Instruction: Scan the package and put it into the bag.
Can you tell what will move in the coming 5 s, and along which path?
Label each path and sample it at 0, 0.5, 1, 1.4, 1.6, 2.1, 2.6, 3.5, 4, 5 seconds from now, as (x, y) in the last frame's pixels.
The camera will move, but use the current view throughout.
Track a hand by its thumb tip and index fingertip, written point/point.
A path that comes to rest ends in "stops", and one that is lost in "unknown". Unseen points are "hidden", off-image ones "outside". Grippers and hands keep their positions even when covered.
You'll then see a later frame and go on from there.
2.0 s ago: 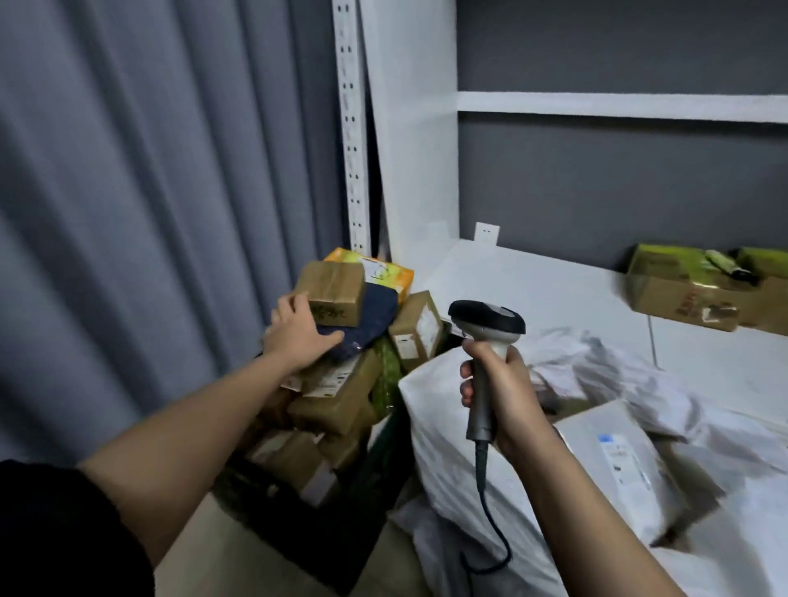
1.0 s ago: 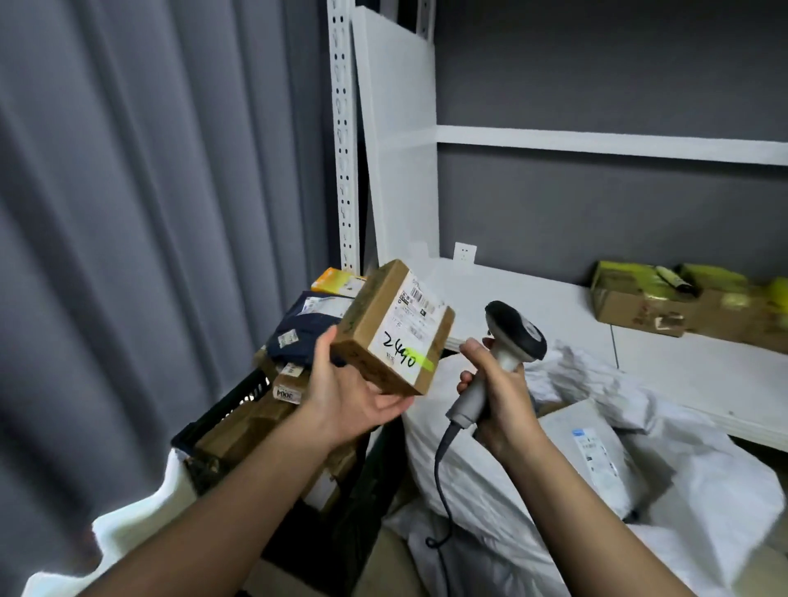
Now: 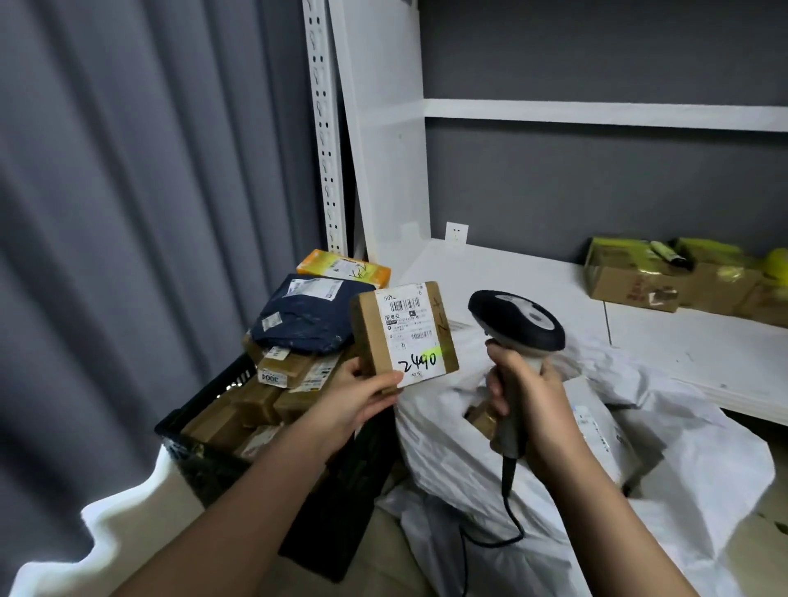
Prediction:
handheld barcode scanner: (517, 354) (472, 375) (571, 368) (688, 385) (652, 373) (584, 365) (418, 328) (462, 337) (536, 357) (508, 361)
small cardboard box marked 2490: (405, 335) (379, 328) (425, 355) (516, 343) (538, 355) (490, 381) stops
navy plastic mailer: (309, 313) (309, 313) (309, 313) (309, 313) (309, 313) (309, 313) (309, 313) (335, 321) (411, 385) (388, 351)
left hand: (403, 378)/(387, 361) (390, 370)/(378, 355) (416, 380)/(378, 353) (512, 360)/(490, 322) (529, 372)/(515, 336) (473, 371)/(477, 370) (301, 324)/(271, 331) (309, 309)/(304, 304) (379, 358)/(365, 333) (345, 346)/(349, 314)
right hand: (486, 348)/(495, 360) (445, 383)/(461, 400) (544, 358)/(558, 362) (658, 365)/(663, 371) (626, 354)/(632, 360) (558, 349)/(573, 357) (400, 320)/(413, 323) (431, 335)/(438, 334) (491, 359)/(510, 352) (478, 360)/(492, 376)

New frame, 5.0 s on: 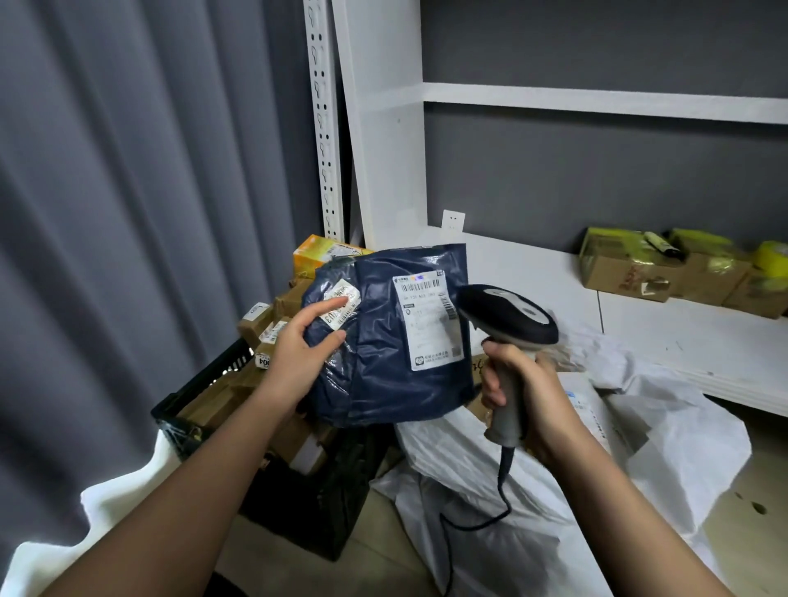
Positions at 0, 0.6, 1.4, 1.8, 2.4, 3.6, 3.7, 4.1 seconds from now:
handheld barcode scanner: (507, 345) (496, 353) (557, 339) (673, 363) (660, 352) (449, 319) (453, 316) (495, 324)
navy plastic mailer: (388, 335) (378, 328) (399, 340) (503, 311) (515, 350) (457, 368) stops
cardboard box marked 5-2: (392, 305) (392, 305) (392, 305) (392, 305) (392, 305) (393, 304) (394, 302) (399, 271)
left hand: (345, 329)/(350, 297) (342, 323)/(344, 292) (356, 328)/(358, 297) (453, 327)/(461, 282) (473, 387)/(486, 386) (395, 307)/(370, 305) (394, 308)/(372, 302) (384, 304)/(363, 293)
right hand: (477, 343)/(491, 359) (470, 359)/(485, 378) (534, 331)/(545, 332) (650, 342)/(660, 353) (642, 332)/(649, 344) (435, 307)/(446, 312) (439, 305)/(451, 310) (474, 316)/(486, 320)

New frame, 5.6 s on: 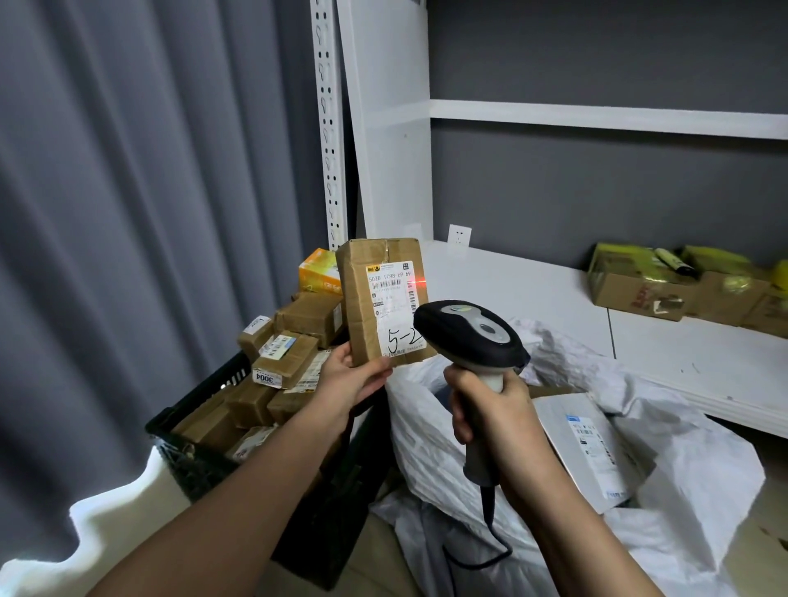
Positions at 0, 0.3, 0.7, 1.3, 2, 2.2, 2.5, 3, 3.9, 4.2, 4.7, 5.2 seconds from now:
handheld barcode scanner: (477, 369) (530, 363) (715, 390) (705, 389) (490, 373) (449, 373) (436, 374) (490, 367) (493, 383) (516, 367) (474, 387) (473, 395)
cardboard box marked 5-2: (385, 302) (420, 315) (559, 351) (573, 390) (507, 383) stops
small box with blue-and-white barcode label: (284, 359) (284, 359) (284, 359) (284, 359) (284, 359) (287, 354) (288, 353) (372, 332) (446, 436) (393, 328) (370, 303) (369, 306)
left hand: (389, 361)/(367, 340) (404, 365)/(384, 349) (525, 361)/(500, 339) (565, 406)/(541, 381) (308, 376)/(261, 361) (301, 372)/(246, 353) (303, 372)/(259, 356) (375, 376)/(329, 329) (407, 406)/(410, 393) (367, 351)/(357, 350) (350, 331)/(332, 329) (347, 332)/(332, 332)
right hand: (443, 368)/(462, 388) (499, 356)/(514, 361) (674, 372)/(688, 378) (669, 371)/(682, 378) (465, 367)/(475, 372) (423, 369)/(431, 371) (413, 372)/(423, 374) (448, 359)/(465, 355) (470, 404)/(470, 387) (489, 367)/(503, 385) (447, 400)/(474, 423) (449, 406)/(476, 426)

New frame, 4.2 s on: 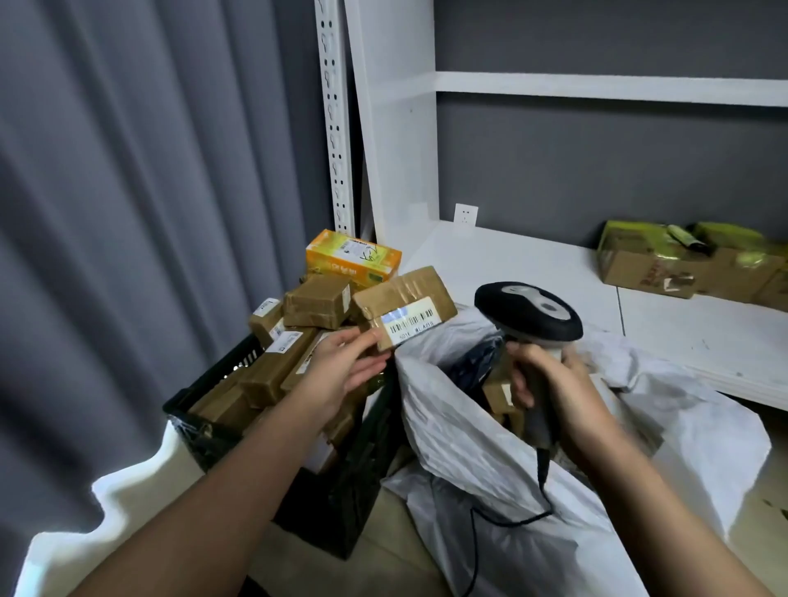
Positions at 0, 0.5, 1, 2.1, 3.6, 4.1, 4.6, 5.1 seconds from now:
handheld barcode scanner: (533, 345) (491, 365) (491, 372) (768, 378) (440, 368) (478, 364) (489, 379) (488, 387)
small box with blue-and-white barcode label: (405, 308) (382, 283) (381, 286) (540, 434) (556, 439) stops
flat cardboard box with large shipping label: (309, 363) (309, 363) (309, 363) (309, 363) (333, 365) (372, 339) (371, 326) (369, 330)
left hand: (381, 331)/(370, 330) (364, 312)/(344, 310) (361, 312)/(344, 313) (531, 432)/(546, 404) (349, 385)/(294, 368) (350, 406)/(321, 331) (346, 398)/(322, 340) (344, 396)/(320, 342)
right hand: (505, 345)/(520, 363) (465, 378)/(492, 400) (467, 384)/(495, 403) (726, 362)/(742, 367) (414, 364)/(424, 363) (447, 361)/(455, 375) (462, 386)/(487, 419) (460, 394)/(485, 415)

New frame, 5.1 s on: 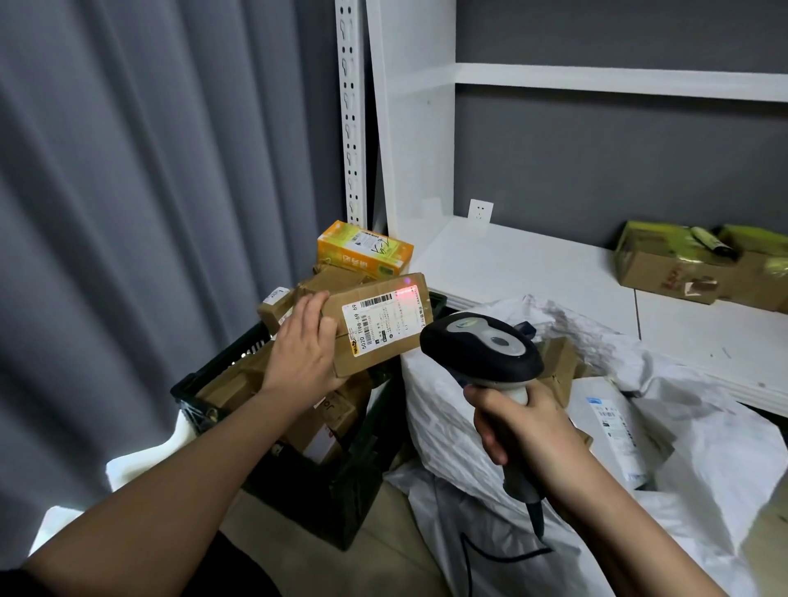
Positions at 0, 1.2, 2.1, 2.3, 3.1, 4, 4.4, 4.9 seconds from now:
handheld barcode scanner: (495, 384) (739, 375) outside (694, 357) (408, 329) (485, 341) (548, 339) (559, 345)
flat cardboard box with large shipping label: (377, 322) (503, 318) (640, 448) stops
taped cardboard box with two white labels: (330, 282) (330, 282) (330, 282) (330, 282) (335, 289) (396, 295) (452, 313) (457, 360)
left hand: (348, 388)/(326, 331) (494, 383)/(445, 313) (625, 394)/(614, 393) (500, 374)/(496, 381) (350, 313)/(306, 276) (348, 277)/(384, 311) (385, 308)/(453, 349) (396, 316)/(415, 324)
right hand: (466, 389)/(490, 413) (698, 356)/(711, 367) (771, 351)/(780, 362) (661, 339)/(671, 347) (390, 322)/(401, 323) (447, 327)/(457, 325) (509, 319)/(485, 319) (520, 350)/(532, 344)

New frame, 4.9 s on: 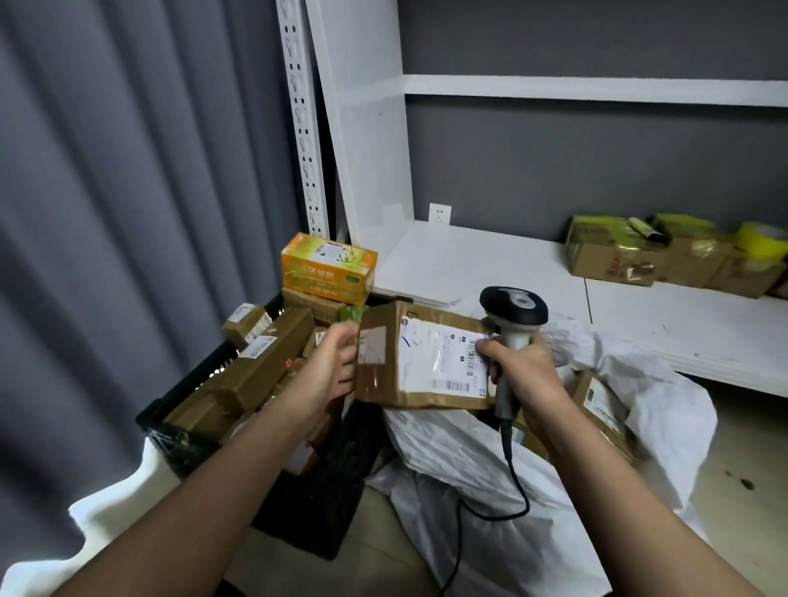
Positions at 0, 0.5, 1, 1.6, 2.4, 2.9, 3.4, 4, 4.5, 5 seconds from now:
handheld barcode scanner: (512, 335) (482, 327) (493, 339) (470, 356) (601, 332) (753, 359) (688, 346) (394, 353) (386, 356) (476, 336)
taped cardboard box with two white labels: (422, 358) (437, 404) (376, 319) (356, 314) (431, 324) (589, 331) (571, 364) stops
long narrow cardboard box: (262, 358) (262, 358) (262, 358) (262, 358) (262, 358) (262, 358) (262, 358) (264, 353) (267, 353) (359, 317)
left hand: (359, 321)/(379, 327) (407, 407)/(391, 395) (368, 357)/(364, 347) (361, 353)/(352, 339) (419, 348)/(384, 327) (628, 347)/(581, 308) (560, 347)/(553, 344) (262, 394)/(213, 374) (257, 375)/(218, 375) (310, 398)/(282, 334)
right hand: (478, 343)/(489, 336) (457, 350)/(473, 323) (462, 338)/(479, 352) (439, 364)/(461, 374) (575, 321)/(580, 329) (728, 336)/(728, 352) (665, 324)/(670, 345) (376, 346)/(385, 352) (363, 358)/(370, 368) (437, 325)/(443, 322)

